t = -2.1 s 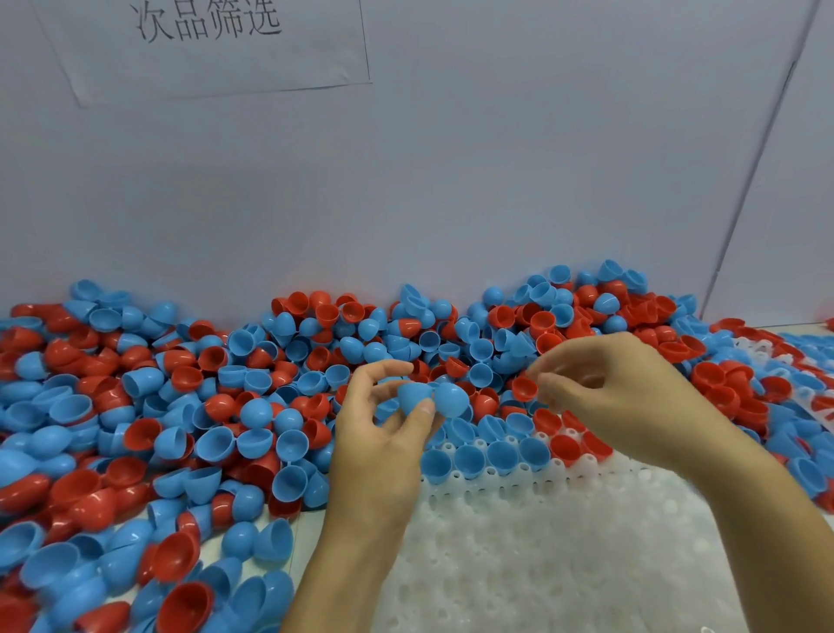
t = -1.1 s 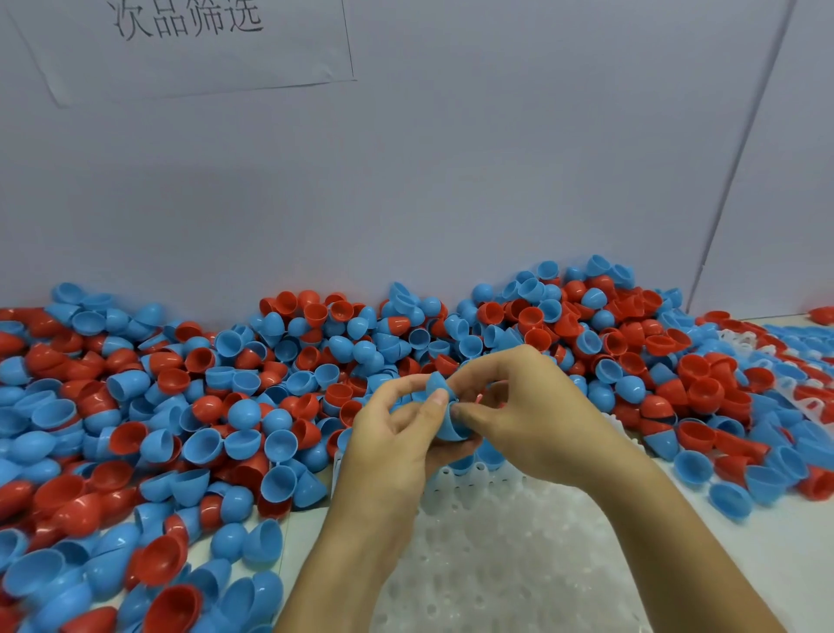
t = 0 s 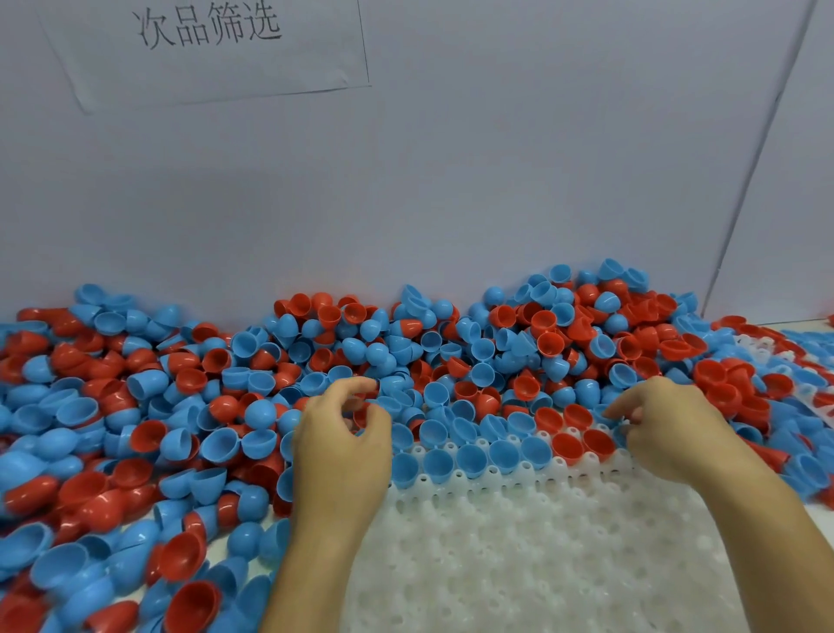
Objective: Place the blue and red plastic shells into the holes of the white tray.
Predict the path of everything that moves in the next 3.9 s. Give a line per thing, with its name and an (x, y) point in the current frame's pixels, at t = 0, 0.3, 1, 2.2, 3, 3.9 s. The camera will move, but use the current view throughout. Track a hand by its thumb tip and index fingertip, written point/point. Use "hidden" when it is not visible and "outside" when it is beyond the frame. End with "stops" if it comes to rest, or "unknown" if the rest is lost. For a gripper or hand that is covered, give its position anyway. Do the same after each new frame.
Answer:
blue plastic shell: (579, 411) (608, 416) stops
blue plastic shell: (596, 437) (628, 439) stops
handful of blue and red shells: hidden hidden hidden hidden (342, 287) (317, 406)
left hand: (373, 398)/(380, 379) (301, 423)/(266, 391) (286, 440)/(262, 397) (396, 360)/(378, 319) (362, 290)/(352, 279) (349, 430)/(359, 379)
right hand: (630, 433)/(598, 410) (635, 409)/(595, 379) (534, 389)/(504, 369) (519, 381)/(495, 372) (499, 385)/(474, 374) (382, 388)/(370, 418)

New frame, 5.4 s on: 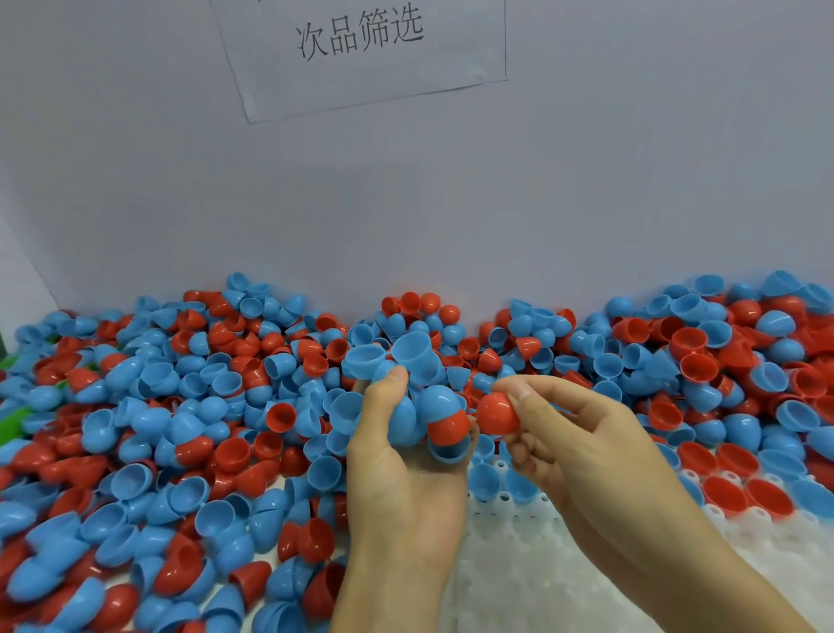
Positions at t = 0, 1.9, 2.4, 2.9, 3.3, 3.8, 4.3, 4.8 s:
handful of blue and red shells: hidden hidden (376, 392) (378, 386) (386, 385) (416, 388) (435, 387) (420, 385)
red plastic shell: (496, 414) (506, 386) (510, 410) (483, 522) (481, 520) (490, 521) stops
red plastic shell: hidden (476, 414) (499, 441) (485, 563) stops
blue plastic shell: hidden hidden hidden hidden hidden hidden (496, 414) (477, 427)
blue plastic shell: hidden hidden (418, 442) (419, 440) (428, 441) (458, 450) (491, 446) (493, 460)
right hand: (513, 389)/(480, 388) (487, 412)/(490, 387) (491, 423)/(493, 426) (474, 526)/(464, 512) (483, 522)/(477, 517) (480, 419)/(474, 433) (496, 428)/(502, 432) (492, 439)/(484, 441)

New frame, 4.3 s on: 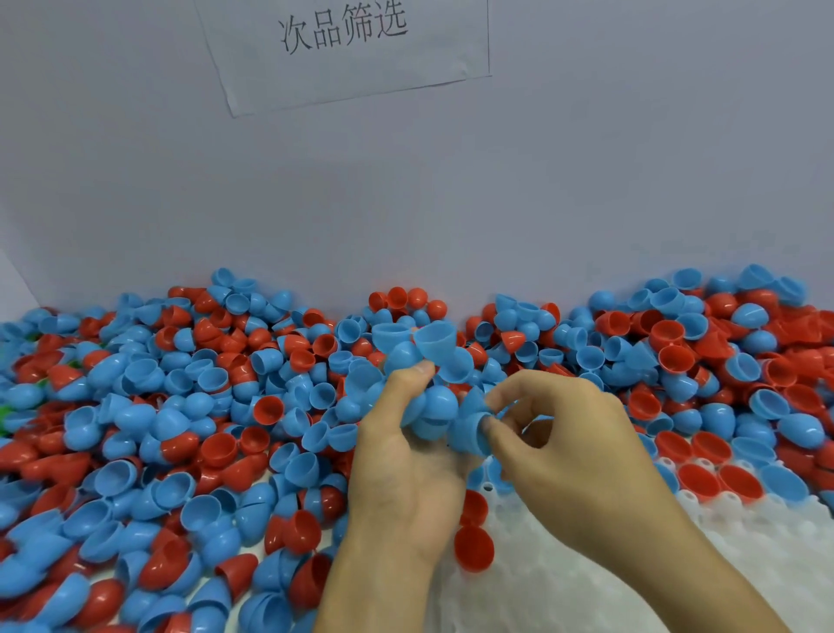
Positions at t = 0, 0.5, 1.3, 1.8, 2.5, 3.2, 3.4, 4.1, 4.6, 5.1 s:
handful of blue and red shells: (417, 378) (403, 377) (396, 376) (396, 376) (425, 374) (397, 378) (411, 382) (444, 386) (443, 383) (472, 383)
blue plastic shell: (476, 403) (457, 416) (487, 403) (510, 509) stops
blue plastic shell: (470, 435) (473, 447) (508, 422) (513, 554) stops
blue plastic shell: hidden hidden hidden hidden hidden (448, 429) (453, 434) (546, 449) (547, 512) (554, 512)
blue plastic shell: hidden hidden (443, 419) (443, 418) (471, 427) (478, 460) (487, 465) (570, 496) (565, 558) (566, 556)
left hand: (448, 366)/(458, 341) (429, 361)/(436, 334) (421, 360)/(420, 342) (421, 361)/(420, 343) (460, 362)/(478, 350) (420, 361)/(431, 345) (429, 366)/(441, 350) (476, 378)/(474, 366) (475, 376)/(477, 360) (518, 387)/(524, 365)
right hand: (478, 418)/(482, 422) (474, 428)/(464, 430) (506, 407)/(498, 419) (502, 522)/(499, 496) (466, 439)/(456, 422) (484, 424)/(473, 433) (482, 448)/(455, 435) (575, 468)/(544, 464) (564, 527)/(551, 513) (509, 397)/(520, 369)

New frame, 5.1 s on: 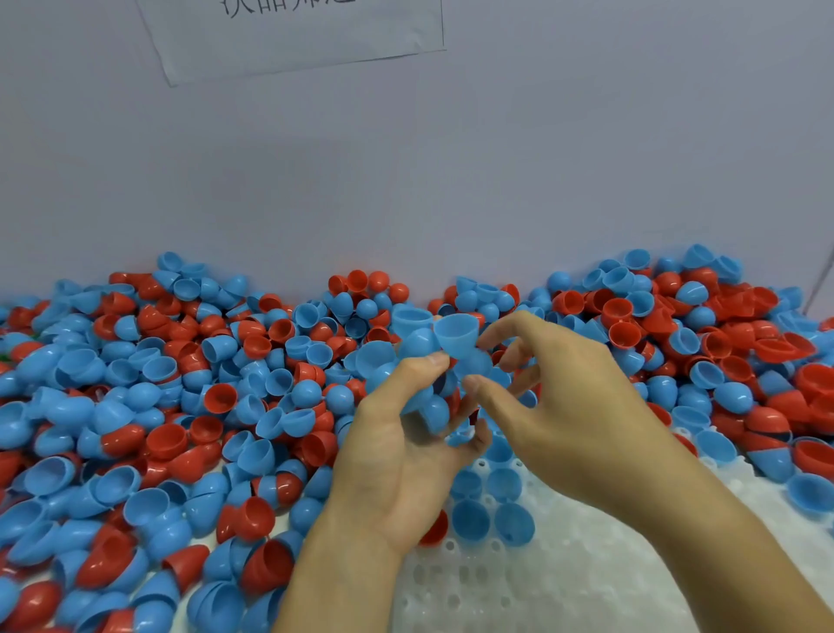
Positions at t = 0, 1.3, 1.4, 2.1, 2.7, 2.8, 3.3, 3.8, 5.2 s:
handful of blue and red shells: (422, 362) (404, 364) (403, 364) (410, 361) (442, 382) (446, 383) (425, 374) (429, 376) (435, 371)
blue plastic shell: (473, 365) (488, 382) (507, 388) (544, 484) stops
blue plastic shell: hidden (509, 413) (528, 430) (558, 524) stops
blue plastic shell: hidden (428, 334) (427, 335) (438, 335) (486, 346) (491, 343) (588, 466) (583, 484) (583, 484)
blue plastic shell: hidden hidden hidden hidden (515, 395) (525, 389) (618, 504) (602, 525) (602, 525)
blue plastic shell: hidden hidden hidden hidden (427, 361) (428, 360) (401, 357) (406, 357) (429, 346)
left hand: (466, 363)/(475, 342) (438, 352)/(443, 345) (437, 352)/(437, 347) (444, 353)/(446, 351) (500, 407)/(509, 359) (502, 405)/(510, 359) (484, 387)/(480, 343) (485, 390)/(484, 348) (486, 368)/(489, 358)
right hand: (460, 374)/(471, 346) (511, 394)/(485, 392) (521, 406)/(505, 404) (551, 492)/(526, 470) (504, 381)/(479, 359) (509, 372)/(491, 351) (590, 487)/(590, 476) (547, 438)/(520, 407) (501, 360)/(481, 373)

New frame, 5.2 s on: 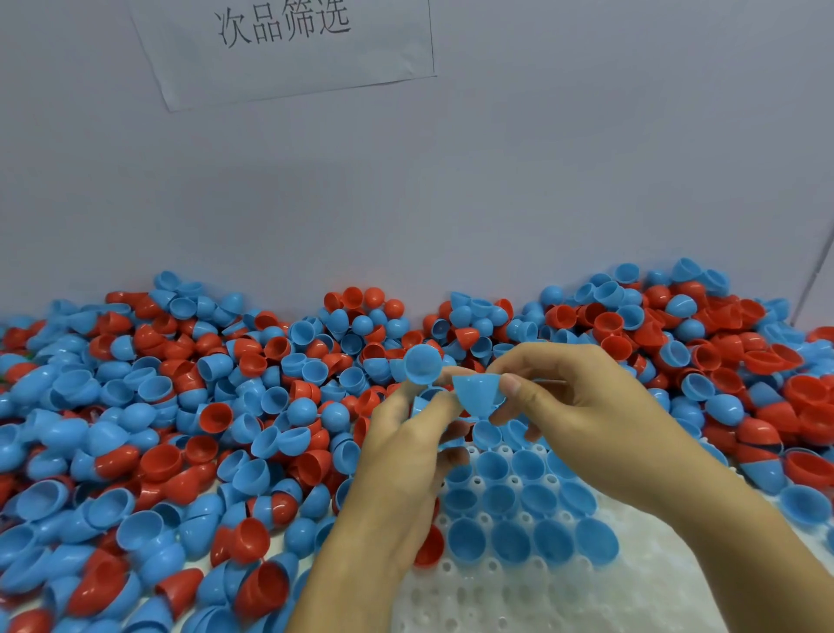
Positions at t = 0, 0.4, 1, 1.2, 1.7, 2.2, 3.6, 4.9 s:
handful of blue and red shells: (429, 389) (420, 388) (424, 383) (447, 379) (450, 383) (461, 387) (517, 431) (509, 415)
blue plastic shell: hidden (477, 376) (478, 361) (518, 352) (598, 354) (628, 430) hidden (616, 498)
blue plastic shell: (478, 393) (469, 419) (478, 406) (529, 389) (627, 381) (655, 463) hidden (649, 542)
blue plastic shell: (422, 364) (416, 367) (418, 362) (432, 359) (432, 362) (446, 366) (566, 392) (640, 380)
blue plastic shell: hidden hidden hidden hidden hidden hidden (554, 435) (649, 413)
left hand: (478, 386)/(482, 375) (455, 371)/(470, 379) (457, 366)/(468, 361) (470, 364)/(486, 358) (468, 369)/(487, 362) (482, 376)/(501, 371) (590, 433)/(603, 413) (558, 394)/(563, 388)
right hand: (494, 377)/(474, 390) (484, 390)/(462, 389) (471, 389)/(464, 372) (527, 369)/(514, 351) (611, 358)/(598, 351) (633, 447)/(626, 439) (566, 379)/(551, 368) (631, 397)/(634, 400)

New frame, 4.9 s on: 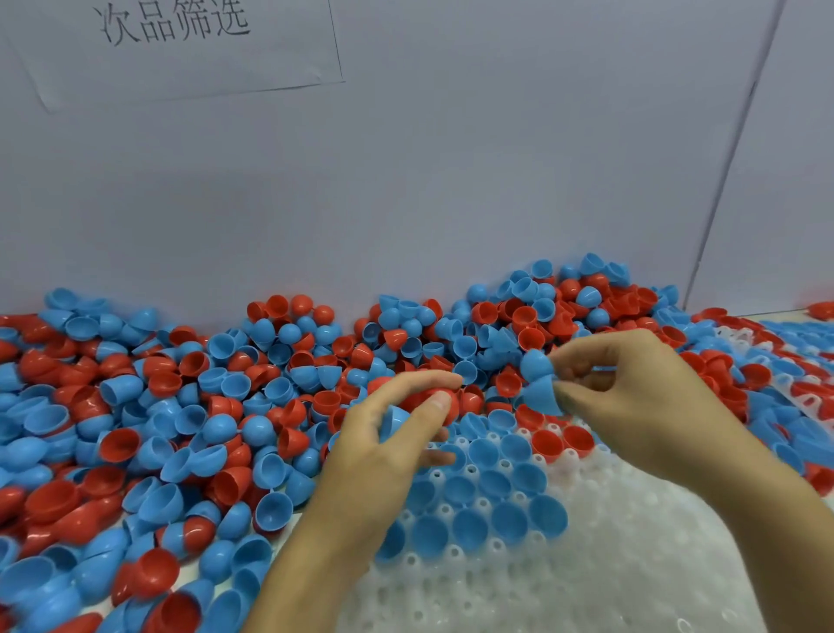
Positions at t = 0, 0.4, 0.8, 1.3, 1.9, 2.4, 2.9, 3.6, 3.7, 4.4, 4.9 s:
handful of blue and red shells: (416, 411) (400, 410) (398, 409) (400, 411) (430, 419) (431, 431) (409, 431) (423, 447) (420, 445) (425, 424) (432, 413)
blue plastic shell: (536, 367) (562, 475) (561, 474) (559, 473) hidden hidden hidden (564, 473) (564, 473) (564, 473) hidden
blue plastic shell: (543, 397) (582, 503) (586, 510) stops
red plastic shell: hidden hidden hidden hidden (452, 397) (480, 387) (435, 361) (553, 384) (584, 429) (595, 469) hidden
red plastic shell: hidden hidden hidden hidden hidden (453, 413) (424, 393) (565, 408) (607, 449) (623, 501) hidden
left hand: (458, 387)/(467, 380) (419, 386)/(442, 378) (403, 374)/(431, 365) (408, 379)/(435, 373) (440, 382)/(472, 375) (436, 388)/(454, 393) (418, 367)/(441, 383) (433, 385)/(451, 385) (427, 384)/(440, 383) (439, 397)/(443, 396) (442, 388)/(443, 382)
right hand: (534, 384)/(534, 386) (589, 494)/(556, 476) (563, 482)/(549, 466) (576, 494)/(562, 487) (440, 398)/(438, 374) (482, 374)/(483, 370) (421, 400)/(421, 365) (546, 397)/(546, 400) (593, 435)/(587, 433) (533, 424)/(522, 403) (446, 399)/(440, 388)

